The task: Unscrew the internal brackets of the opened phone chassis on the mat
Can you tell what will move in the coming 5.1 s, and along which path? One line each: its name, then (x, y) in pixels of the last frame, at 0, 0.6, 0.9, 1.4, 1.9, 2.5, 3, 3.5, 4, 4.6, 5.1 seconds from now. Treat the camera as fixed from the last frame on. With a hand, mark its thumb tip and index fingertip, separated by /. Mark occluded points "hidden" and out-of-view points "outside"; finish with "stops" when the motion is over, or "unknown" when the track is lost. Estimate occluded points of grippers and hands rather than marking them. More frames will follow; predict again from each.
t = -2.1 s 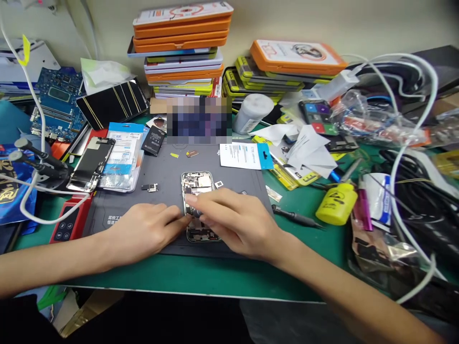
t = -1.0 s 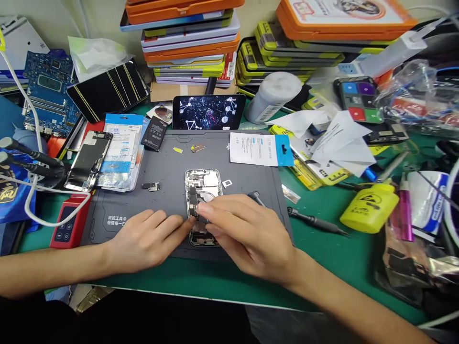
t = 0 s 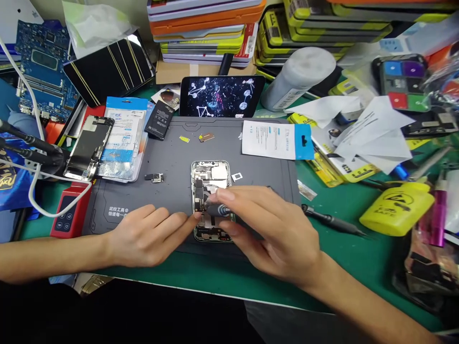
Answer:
grey precision screwdriver: (221, 209) (236, 197) (234, 206) (235, 206) (230, 204) (228, 202) (228, 202) (259, 184) (226, 213) (205, 214) (198, 220)
left hand: (183, 226)/(196, 219) (193, 238)/(198, 239) (193, 233)/(200, 236) (192, 231)/(200, 233) (191, 232)/(203, 234) (190, 231)/(204, 232) (192, 232)/(202, 236) (193, 244)/(212, 238) (194, 249)/(205, 255) stops
right hand: (225, 215)/(214, 190) (240, 203)/(252, 151) (234, 210)/(240, 163) (234, 211)/(240, 167) (233, 207)/(239, 166) (231, 203)/(232, 166) (228, 203)/(230, 169) (260, 185)/(263, 145) (215, 217)/(237, 194) (212, 218)/(211, 203) (220, 217)/(204, 211)

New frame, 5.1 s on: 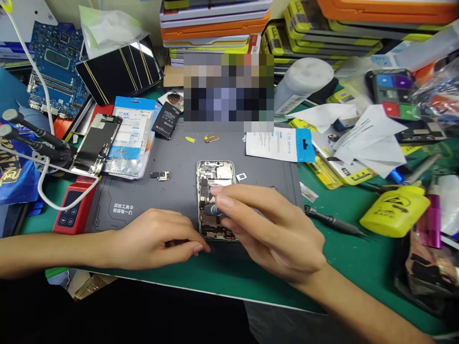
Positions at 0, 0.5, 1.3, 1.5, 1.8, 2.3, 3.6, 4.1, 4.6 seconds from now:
grey precision screwdriver: (214, 209) (219, 211) (296, 161) (283, 164) (288, 165) stops
silver-grey precision screwdriver: (288, 210) (288, 210) (288, 210) (288, 210) (288, 210) (282, 182) (262, 206) stops
dark grey tapered screwdriver: (336, 223) (336, 223) hidden hidden hidden hidden (320, 205) (345, 180) (313, 193)
small black phone speaker module: (160, 176) (160, 176) (160, 176) (160, 176) (164, 172) hidden (173, 192) (176, 207) (176, 205)
left hand: (202, 250)/(209, 255) (200, 248)/(208, 255) (179, 201)/(176, 187) (165, 180)/(164, 159) (162, 177)/(157, 170) (183, 184)/(177, 186) (181, 187)/(167, 185) (184, 202)/(174, 198) (184, 194)/(170, 193)
right hand: (228, 213)/(221, 198) (232, 212)/(216, 197) (289, 159)/(278, 137) (284, 167)/(267, 146) (267, 182)/(284, 184) (271, 181)/(269, 180) (313, 205)/(316, 199) (338, 184)/(319, 173) (317, 188)/(310, 182)

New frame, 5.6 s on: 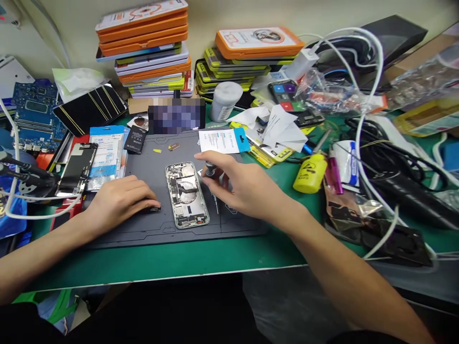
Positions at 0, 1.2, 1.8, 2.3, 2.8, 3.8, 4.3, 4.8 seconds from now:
dark grey tapered screwdriver: (210, 170) (214, 166) (211, 172) (201, 192) (199, 188) stops
left hand: (158, 204)/(153, 203) (157, 192)/(149, 196) (161, 196)/(159, 204) (163, 199)/(166, 209) (163, 203)/(165, 206) stops
right hand: (208, 180)/(195, 158) (210, 178)/(200, 151) (205, 180)/(215, 162) (198, 200)/(201, 185) (196, 197)/(199, 184) (199, 192)/(201, 181) (197, 193)/(199, 183) (199, 190)/(202, 179)

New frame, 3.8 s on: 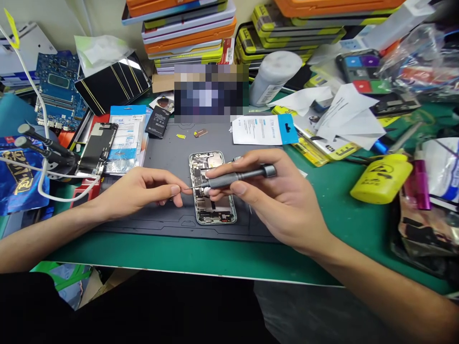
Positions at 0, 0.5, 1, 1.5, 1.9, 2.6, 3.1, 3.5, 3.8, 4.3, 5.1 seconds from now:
dark grey tapered screwdriver: (235, 178) (233, 178) (236, 177) (241, 170) (235, 175) (252, 159) (248, 160) (253, 157) (249, 160) (257, 155) (258, 154)
left hand: (184, 191)/(188, 196) (187, 195)/(183, 199) (188, 193)/(186, 197) (186, 193)/(181, 194) (179, 190)/(179, 194) (169, 178)/(175, 176) (168, 173)/(171, 175) (171, 175)/(177, 170) (181, 184)/(184, 164) (181, 187)/(184, 167) (170, 173)/(175, 170)
right hand: (234, 185)/(240, 171) (232, 186)/(238, 174) (235, 183)/(241, 169) (240, 175)/(244, 160) (236, 180)/(239, 165) (248, 159)/(255, 146) (246, 158)/(251, 145) (251, 154)/(258, 140) (248, 155)/(253, 142) (255, 153)/(262, 137) (256, 149)/(263, 136)

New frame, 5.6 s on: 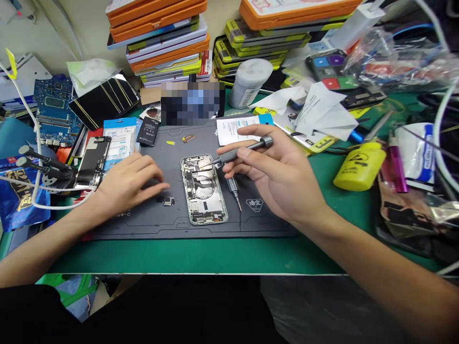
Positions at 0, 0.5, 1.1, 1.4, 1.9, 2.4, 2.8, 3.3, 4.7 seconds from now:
dark grey tapered screwdriver: (239, 152) (237, 151) (250, 148) (251, 150) (245, 149) (243, 151) (249, 150) (227, 175) (215, 195)
small black phone speaker module: (166, 201) (167, 206) (217, 214) (215, 212) (215, 213) (218, 214) (216, 215) hidden hidden
left hand: (166, 188)/(159, 183) (166, 205)/(162, 203) (214, 212)/(213, 214) (211, 210)/(212, 213) (208, 210)/(215, 210) (213, 230)/(216, 216) (212, 238)/(218, 219) (211, 233)/(216, 219) (208, 231)/(205, 225)
right hand: (234, 149)/(242, 136) (236, 146)/(240, 134) (246, 145)/(251, 129) (248, 148)/(251, 131) (243, 150)/(246, 131) (240, 151)/(243, 134) (245, 146)/(258, 121) (221, 169)/(223, 143) (207, 196)/(208, 167)

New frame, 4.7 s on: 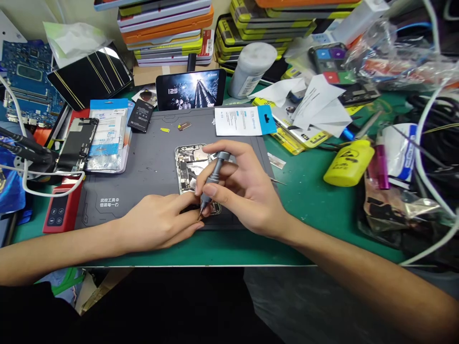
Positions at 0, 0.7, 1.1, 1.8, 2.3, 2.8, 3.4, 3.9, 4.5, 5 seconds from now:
dark grey tapered screwdriver: (211, 184) (210, 182) (219, 173) (259, 187) (253, 185) (248, 185) (238, 189) (235, 190) (236, 195) (235, 197)
left hand: (199, 223)/(196, 217) (199, 220)/(194, 217) (201, 224)/(201, 213) (200, 228)/(209, 208) (189, 217)/(208, 210) (188, 219)/(207, 210) (203, 232)/(210, 209) (204, 232)/(210, 209) (198, 226)/(209, 209) (201, 228)/(209, 208)
right hand: (202, 184)/(205, 154) (200, 188)/(201, 154) (213, 177)/(214, 142) (229, 195)/(266, 175) (227, 192)/(266, 161) (225, 195)/(255, 164) (218, 200)/(246, 178) (221, 201)/(237, 177) (235, 201)/(247, 185) (235, 202)/(248, 186)

